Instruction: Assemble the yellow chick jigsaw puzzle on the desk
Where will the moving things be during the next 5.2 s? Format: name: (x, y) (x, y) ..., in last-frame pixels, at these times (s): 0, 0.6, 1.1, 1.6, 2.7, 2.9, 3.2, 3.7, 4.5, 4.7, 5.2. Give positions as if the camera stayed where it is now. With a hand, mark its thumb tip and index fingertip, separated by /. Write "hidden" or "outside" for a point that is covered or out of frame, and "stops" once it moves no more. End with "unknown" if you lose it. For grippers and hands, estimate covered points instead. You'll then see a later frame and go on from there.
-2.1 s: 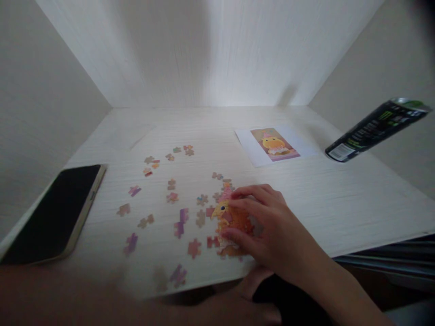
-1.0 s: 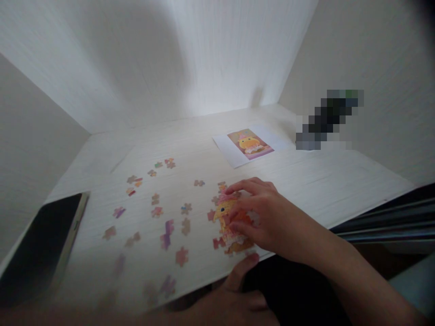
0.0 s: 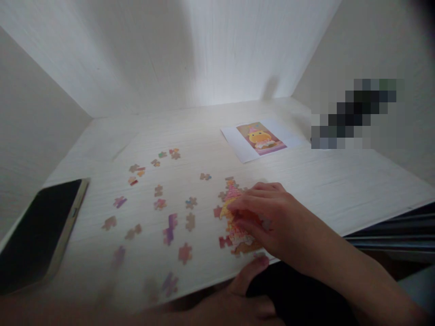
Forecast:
reddish-pink jigsaw piece: (225, 242) (225, 242) (225, 242) (225, 242) (213, 240) (207, 240) (213, 251) (220, 239) stops
left hand: outside outside outside (217, 235)/(217, 231) (204, 247)/(206, 240) (207, 245)/(210, 226) (233, 255)/(240, 249) (214, 250)/(227, 246) (214, 250)/(227, 246) (215, 248)/(227, 244) (218, 246)/(229, 243)
right hand: (240, 219)/(233, 222) (241, 215)/(230, 217) (238, 218)/(231, 214) (259, 241)/(252, 249) (247, 241)/(251, 246) (243, 241)/(246, 242) (237, 238)/(243, 243) (244, 223)/(240, 216) (252, 235)/(245, 227) (252, 238)/(245, 226) (257, 238)/(246, 229)

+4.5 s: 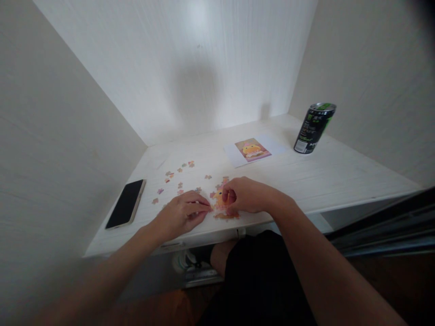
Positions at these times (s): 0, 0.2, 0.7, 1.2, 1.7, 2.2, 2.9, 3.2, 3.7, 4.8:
reddish-pink jigsaw piece: (210, 209) (210, 208) (211, 208) (211, 207) (197, 212) (200, 210) (210, 210) stops
left hand: (205, 213)/(213, 213) (206, 212)/(213, 211) (207, 211)/(215, 211) (208, 211)/(215, 210) (196, 214)/(201, 205) (200, 213)/(205, 211) (208, 215)/(213, 210) (210, 215)/(216, 210) (208, 216)/(214, 208) (207, 220)/(215, 215)

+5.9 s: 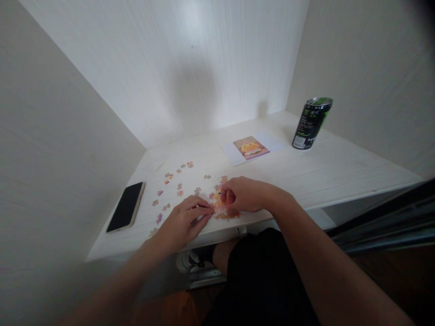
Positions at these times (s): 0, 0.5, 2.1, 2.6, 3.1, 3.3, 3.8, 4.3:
left hand: (209, 216)/(216, 214) (201, 207)/(208, 200) (203, 184)/(196, 185) (208, 194)/(202, 196) (208, 214)/(209, 211) (209, 209)/(210, 207) (208, 203)/(209, 204) (208, 204)/(208, 204)

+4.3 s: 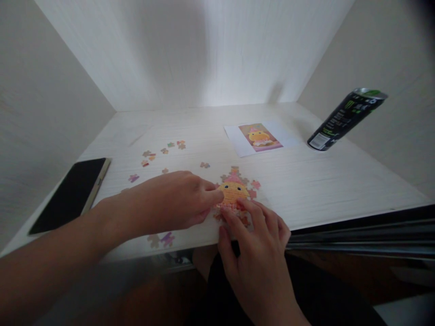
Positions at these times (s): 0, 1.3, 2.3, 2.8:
reddish-pink jigsaw piece: hidden (218, 203) (251, 218) (248, 216)
left hand: (207, 206)/(208, 206) (213, 201)/(217, 206) (233, 227)/(244, 223) (234, 228)/(237, 225)
right hand: (226, 226)/(221, 211) (230, 225)/(226, 212) (254, 213)/(259, 212) (249, 210)/(251, 212)

